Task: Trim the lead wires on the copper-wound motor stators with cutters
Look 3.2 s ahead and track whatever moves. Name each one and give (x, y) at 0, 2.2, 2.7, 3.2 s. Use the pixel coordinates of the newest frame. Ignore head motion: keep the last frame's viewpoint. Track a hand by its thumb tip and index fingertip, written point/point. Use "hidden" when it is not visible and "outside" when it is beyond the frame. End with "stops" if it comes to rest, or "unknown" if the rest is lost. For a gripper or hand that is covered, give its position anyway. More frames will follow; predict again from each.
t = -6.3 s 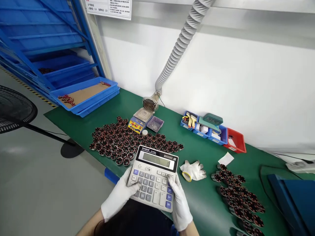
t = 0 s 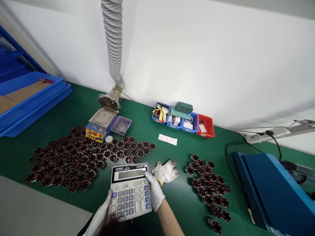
grey desktop calculator: (130, 191) (211, 148) (218, 150) (218, 151)
left hand: (112, 188)/(120, 194) (164, 156)/(180, 161) unknown
right hand: (144, 173)/(142, 173) (224, 157)/(218, 153) (229, 155)/(227, 156) (197, 132)/(199, 132)

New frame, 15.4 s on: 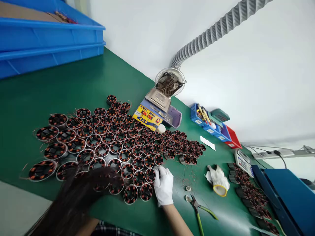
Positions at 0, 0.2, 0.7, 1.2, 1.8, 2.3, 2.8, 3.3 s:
copper-wound motor stator: (146, 192) (146, 192) (147, 194) (157, 211) (154, 210) (154, 214) (155, 216) (156, 217)
right hand: (157, 169)/(153, 171) (161, 171)/(155, 170) (144, 204)/(144, 197) (164, 222)/(162, 208) (180, 218)/(173, 199) (167, 211)/(163, 211) (173, 227)/(163, 210) (176, 235)/(165, 227)

